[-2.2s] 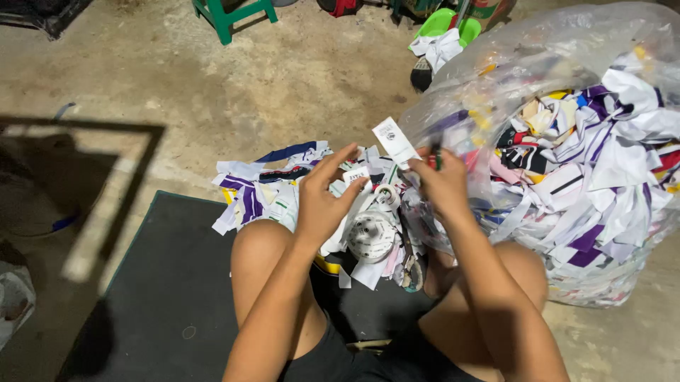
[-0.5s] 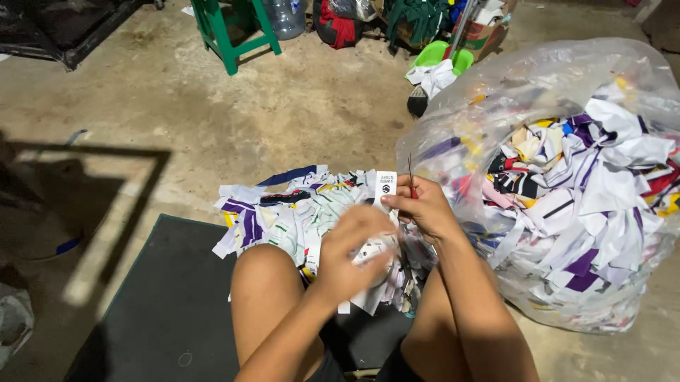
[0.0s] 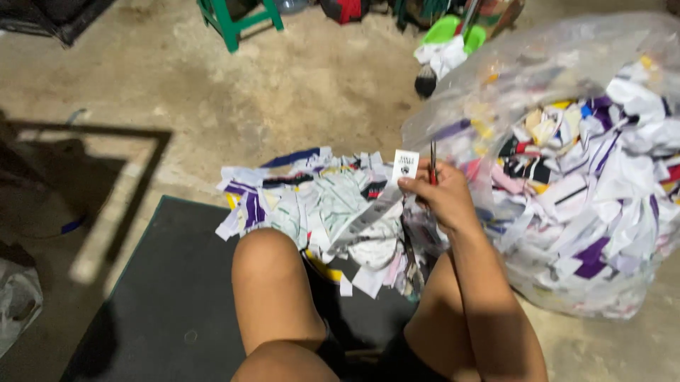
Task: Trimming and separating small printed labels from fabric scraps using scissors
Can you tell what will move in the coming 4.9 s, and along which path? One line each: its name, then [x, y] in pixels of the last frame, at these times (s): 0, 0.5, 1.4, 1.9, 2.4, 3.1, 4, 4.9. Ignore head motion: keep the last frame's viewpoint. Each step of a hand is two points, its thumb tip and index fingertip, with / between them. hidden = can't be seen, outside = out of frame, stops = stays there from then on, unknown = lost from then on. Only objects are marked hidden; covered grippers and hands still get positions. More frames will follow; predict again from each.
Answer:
red-handled thread snips: [433, 168] [428, 165] [456, 167] [453, 171] [441, 188] stops
roll of white printed label ribbon: [382, 204] [382, 201] [389, 181] [389, 182] [382, 197] stops
right hand: [399, 180]/[410, 166] [396, 180]/[405, 167] [420, 166]/[425, 163] [417, 175]/[419, 170] [403, 193]/[405, 180] [403, 192]/[404, 185] [404, 189]/[404, 182] [416, 194]/[414, 175]

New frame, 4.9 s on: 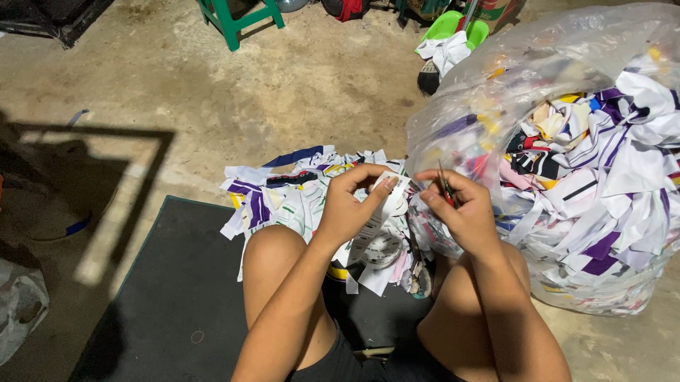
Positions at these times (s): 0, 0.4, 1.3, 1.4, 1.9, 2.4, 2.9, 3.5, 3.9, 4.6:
red-handled thread snips: [446, 188] [477, 166] [471, 159] [482, 159] [503, 185] [534, 183] [554, 196] [631, 236] [523, 208] [548, 190]
roll of white printed label ribbon: [389, 199] [411, 198] [408, 197] [411, 192] [387, 175] [415, 194] [413, 185] [403, 191] [399, 238] [407, 174]
left hand: [392, 181]/[395, 175] [407, 211]/[403, 157] [411, 208]/[414, 184] [405, 205]/[410, 187] [310, 149]/[313, 140] [372, 197]/[358, 148] [356, 160]/[352, 141] [224, 137]/[223, 123] [363, 232]/[342, 177] [332, 180]/[331, 150]
right hand: [422, 193]/[420, 173] [451, 170]/[455, 171] [443, 167]/[447, 166] [450, 166]/[452, 165] [486, 205]/[476, 206] [493, 186]/[500, 178] [533, 195]/[532, 197] [653, 221]/[649, 226] [514, 184]/[518, 185] [526, 168]/[527, 171]

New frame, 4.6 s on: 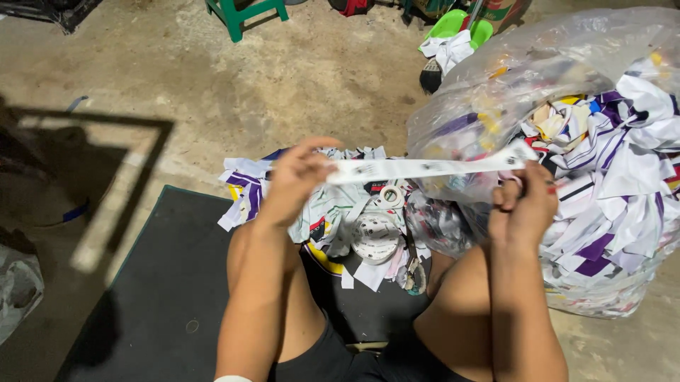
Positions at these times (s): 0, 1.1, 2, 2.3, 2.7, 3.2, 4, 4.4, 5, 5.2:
red-handled thread snips: [548, 189] [525, 173] [447, 199] [428, 207] [444, 182] [464, 194] [443, 187] [451, 143] [432, 176] [429, 178]
roll of white printed label ribbon: [409, 169] [438, 207] [375, 216] [385, 217] [374, 218] [396, 214] [384, 218] [380, 205] [385, 212] [387, 214]
left hand: [334, 171]/[334, 141] [414, 235]/[424, 175] [393, 192]/[392, 168] [409, 206]/[408, 184] [400, 189]/[395, 180] [423, 195]/[420, 185] [402, 174]/[406, 158] [396, 183]/[390, 150] [405, 186]/[403, 152] [405, 186]/[405, 152]
right hand: [528, 166]/[528, 169] [486, 170]/[486, 168] [440, 209]/[424, 206] [420, 215]/[421, 246] [477, 203]/[443, 179] [496, 187]/[443, 182] [431, 182]/[430, 175] [441, 145]/[447, 141] [425, 167]/[435, 176] [418, 169]/[434, 179]

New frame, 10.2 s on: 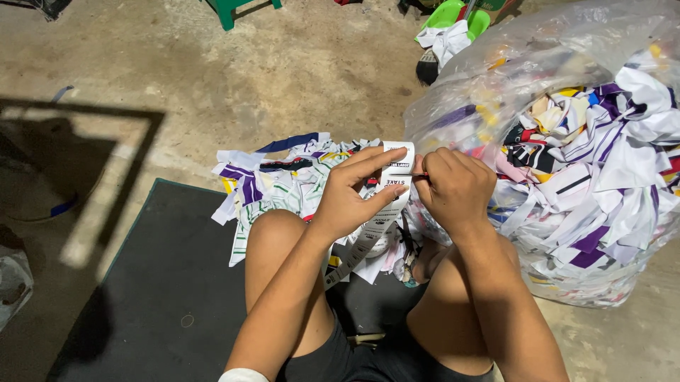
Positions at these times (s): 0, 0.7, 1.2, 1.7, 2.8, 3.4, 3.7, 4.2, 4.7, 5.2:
red-handled thread snips: [419, 176] [414, 177] [414, 178] [412, 177] [412, 175] [470, 163] [455, 167] [459, 172] [458, 165] [443, 144]
roll of white printed label ribbon: [384, 218] [383, 218] [385, 217] [385, 217] [386, 218] [382, 221] [385, 223] [376, 225] [361, 228] [341, 225]
single white printed label: hidden hidden hidden hidden hidden [401, 151] [405, 151] [406, 153] [393, 166] [386, 153]
left hand: [404, 186]/[404, 149] [405, 187]/[406, 150] [405, 188]/[406, 150] [404, 187]/[405, 150] [406, 186]/[405, 146] [407, 186]/[406, 147] [414, 190]/[413, 149] [405, 188]/[400, 147] [383, 185]/[378, 149] [357, 170]/[349, 136]
right hand: [416, 156]/[432, 178] [413, 159]/[430, 179] [415, 165]/[426, 178] [416, 165]/[426, 179] [413, 163]/[429, 178] [439, 153]/[443, 163] [420, 166]/[424, 164] [430, 183]/[436, 186] [430, 177]/[433, 162] [424, 162]/[424, 155]

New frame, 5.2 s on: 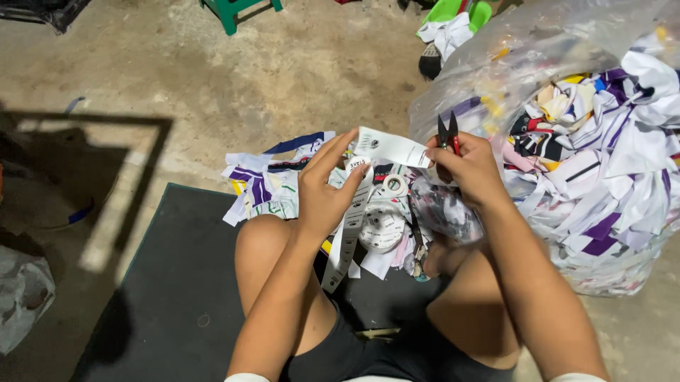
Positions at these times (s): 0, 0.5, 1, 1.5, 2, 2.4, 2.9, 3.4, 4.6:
red-handled thread snips: [448, 136] [418, 193] [404, 244] [403, 214] [395, 181] [392, 198] [388, 217] [384, 235] [442, 158]
roll of white printed label ribbon: [351, 218] [349, 218] [351, 222] [350, 222] [354, 213] [346, 210] [348, 216] [352, 216] [374, 208]
single white printed label: [392, 147] [387, 188] hidden hidden hidden hidden hidden hidden hidden
left hand: [365, 164]/[356, 131] [361, 168]/[346, 138] [369, 172]/[361, 152] [373, 174]/[365, 153] [373, 166]/[364, 144] [369, 168]/[359, 146] [370, 167]/[360, 144] [374, 166]/[366, 145] [399, 167]/[395, 153]
right hand: [430, 154]/[430, 148] [409, 199]/[412, 202] [395, 229]/[398, 232] [391, 220]/[398, 222] [389, 193]/[396, 190] [371, 228]/[373, 221] [381, 225]/[381, 220] [390, 246]/[388, 243] [403, 170]/[406, 157]

